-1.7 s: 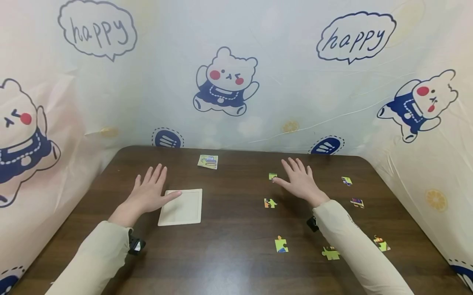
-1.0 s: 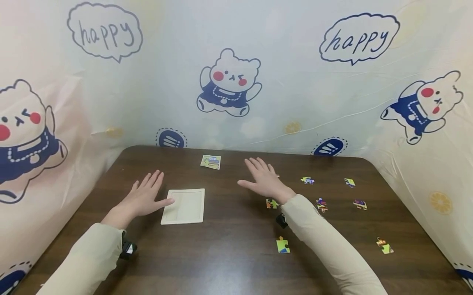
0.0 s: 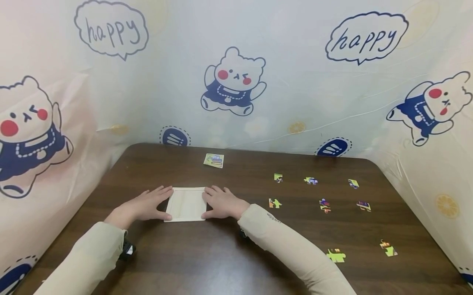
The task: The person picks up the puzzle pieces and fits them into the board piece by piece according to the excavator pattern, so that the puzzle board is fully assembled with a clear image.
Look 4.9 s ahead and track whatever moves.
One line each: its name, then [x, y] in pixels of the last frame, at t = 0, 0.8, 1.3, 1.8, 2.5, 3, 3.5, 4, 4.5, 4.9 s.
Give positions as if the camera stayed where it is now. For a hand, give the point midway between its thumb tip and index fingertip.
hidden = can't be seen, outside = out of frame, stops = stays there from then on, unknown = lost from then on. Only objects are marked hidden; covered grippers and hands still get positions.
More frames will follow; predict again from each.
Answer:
white square puzzle board: [186, 204] [213, 205] [233, 207] [239, 207] stops
green corner puzzle piece with dark markings: [278, 178] [278, 178] [278, 178] [278, 178] [278, 178] [278, 178] [278, 177] [275, 177] [248, 187] [230, 199]
left hand: [166, 205] [192, 206] [212, 208] unknown
right hand: [195, 206] [221, 207] [240, 209] [245, 209] [264, 177] [272, 175] [275, 179] [272, 178] [244, 186] [227, 197]

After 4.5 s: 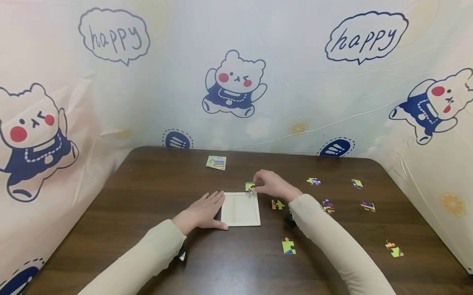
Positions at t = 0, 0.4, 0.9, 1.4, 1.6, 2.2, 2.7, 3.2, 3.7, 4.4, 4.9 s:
green corner puzzle piece with dark markings: [250, 188] [232, 200] stops
right hand: [247, 187] [229, 198] [227, 200] [227, 200] [226, 200] [226, 201] [230, 195] [268, 176] [304, 175] [310, 182] [311, 183]

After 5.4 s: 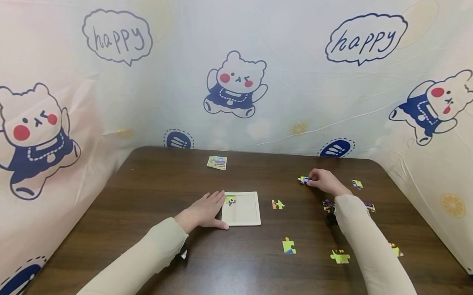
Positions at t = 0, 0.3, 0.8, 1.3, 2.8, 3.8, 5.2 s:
green and blue excavator cab puzzle piece: [305, 179] [289, 177] [261, 188] [245, 197] stops
right hand: [303, 182] [287, 180] [259, 190] [241, 199] [234, 201] [291, 166] [351, 191]

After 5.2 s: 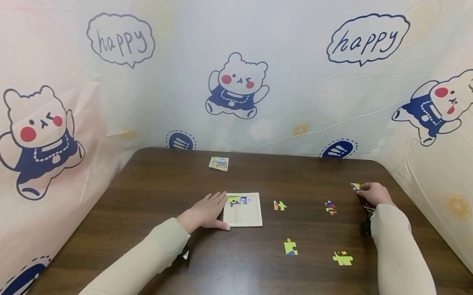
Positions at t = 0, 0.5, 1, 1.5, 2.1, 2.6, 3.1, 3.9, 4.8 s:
green corner puzzle piece with blue edge: [356, 187] [354, 187] [341, 179] [308, 175] [266, 189] [255, 196] [255, 197] stops
right hand: [353, 192] [351, 193] [336, 181] [301, 176] [258, 191] [244, 201] [242, 201] [258, 197] [277, 208]

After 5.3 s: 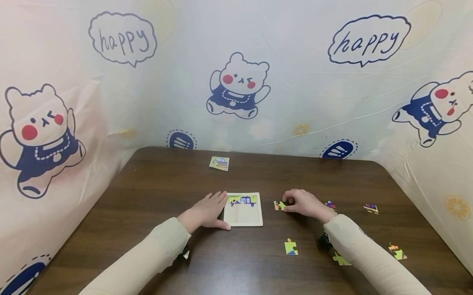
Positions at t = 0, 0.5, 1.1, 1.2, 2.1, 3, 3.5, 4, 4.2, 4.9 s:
green and orange puzzle piece: [280, 206] [270, 201] [234, 210] stops
right hand: [277, 207] [266, 203] [231, 210] [231, 210] [229, 210] [226, 211] [226, 211] [226, 210] [228, 210] [231, 210]

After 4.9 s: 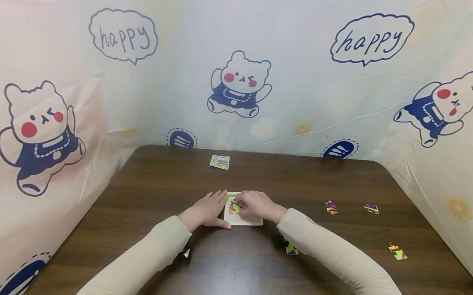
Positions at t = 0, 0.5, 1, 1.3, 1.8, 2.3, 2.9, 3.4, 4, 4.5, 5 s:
purple and red multicolored puzzle piece: [332, 207] [332, 207] [332, 207] [332, 207] [332, 207] [332, 207] [332, 207] [332, 207] [334, 207] [333, 203] [308, 193]
right hand: [231, 209] [227, 210] [227, 210] [226, 209] [226, 210] [228, 209] [275, 192] [316, 202] [330, 211] [328, 207] [304, 196]

